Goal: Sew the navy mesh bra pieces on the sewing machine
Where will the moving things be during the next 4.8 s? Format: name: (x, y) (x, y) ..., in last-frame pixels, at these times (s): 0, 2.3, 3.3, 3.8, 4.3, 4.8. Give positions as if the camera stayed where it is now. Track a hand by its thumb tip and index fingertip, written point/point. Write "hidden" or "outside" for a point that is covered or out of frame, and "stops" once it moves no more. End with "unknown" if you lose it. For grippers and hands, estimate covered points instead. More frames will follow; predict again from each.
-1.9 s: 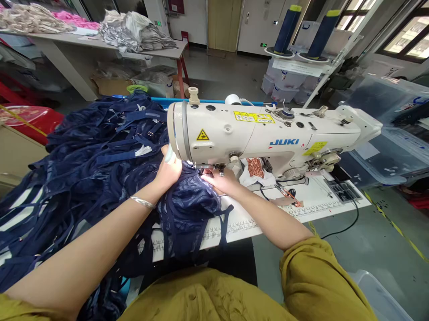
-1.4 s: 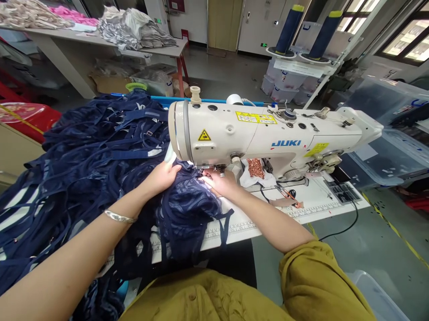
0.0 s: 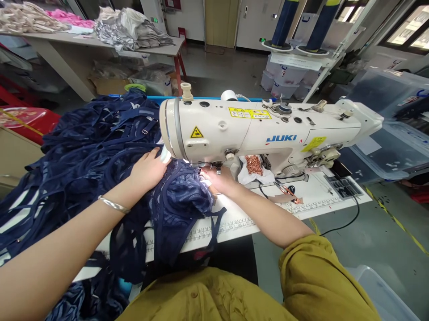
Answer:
navy mesh bra: (181, 201) (187, 204) (189, 205) stops
left hand: (165, 165)/(174, 161) (190, 181)/(197, 174) stops

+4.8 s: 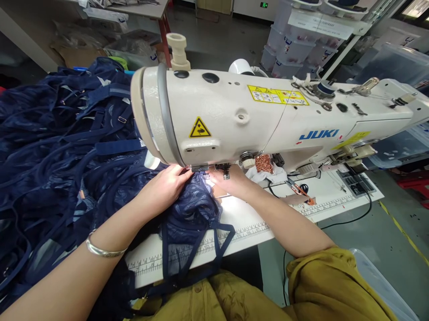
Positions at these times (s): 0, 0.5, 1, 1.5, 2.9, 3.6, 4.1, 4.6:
right hand: (206, 180)/(203, 173) (208, 181)/(202, 173) (210, 173)/(204, 172) stops

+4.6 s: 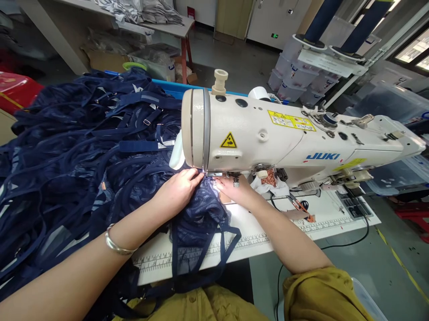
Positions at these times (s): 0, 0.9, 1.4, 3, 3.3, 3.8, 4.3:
navy mesh bra: (200, 214) (199, 214) (188, 212) hidden (148, 184) stops
right hand: (217, 181)/(210, 177) (215, 180)/(212, 176) (212, 177)/(212, 176) (260, 159)/(250, 157) (217, 184)/(221, 187) (207, 182)/(208, 186) (208, 180)/(206, 184)

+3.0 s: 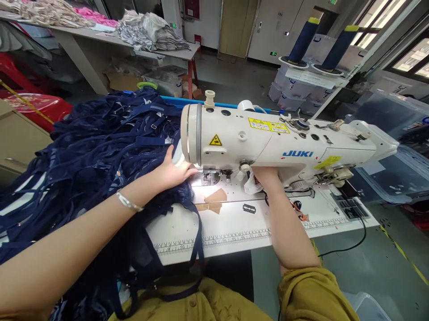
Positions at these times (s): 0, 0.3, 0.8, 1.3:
right hand: (253, 161)/(245, 160) (213, 182)/(217, 185) (204, 181)/(206, 186) (205, 179)/(204, 184)

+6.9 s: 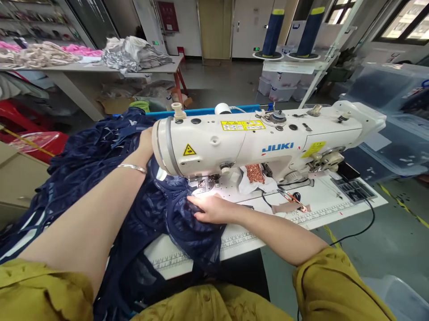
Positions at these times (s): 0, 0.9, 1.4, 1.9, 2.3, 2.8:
right hand: (195, 215)/(187, 203) (202, 192)/(202, 195) (203, 185)/(204, 184) (207, 183)/(206, 184) (208, 188)/(207, 186) (207, 185)/(203, 185)

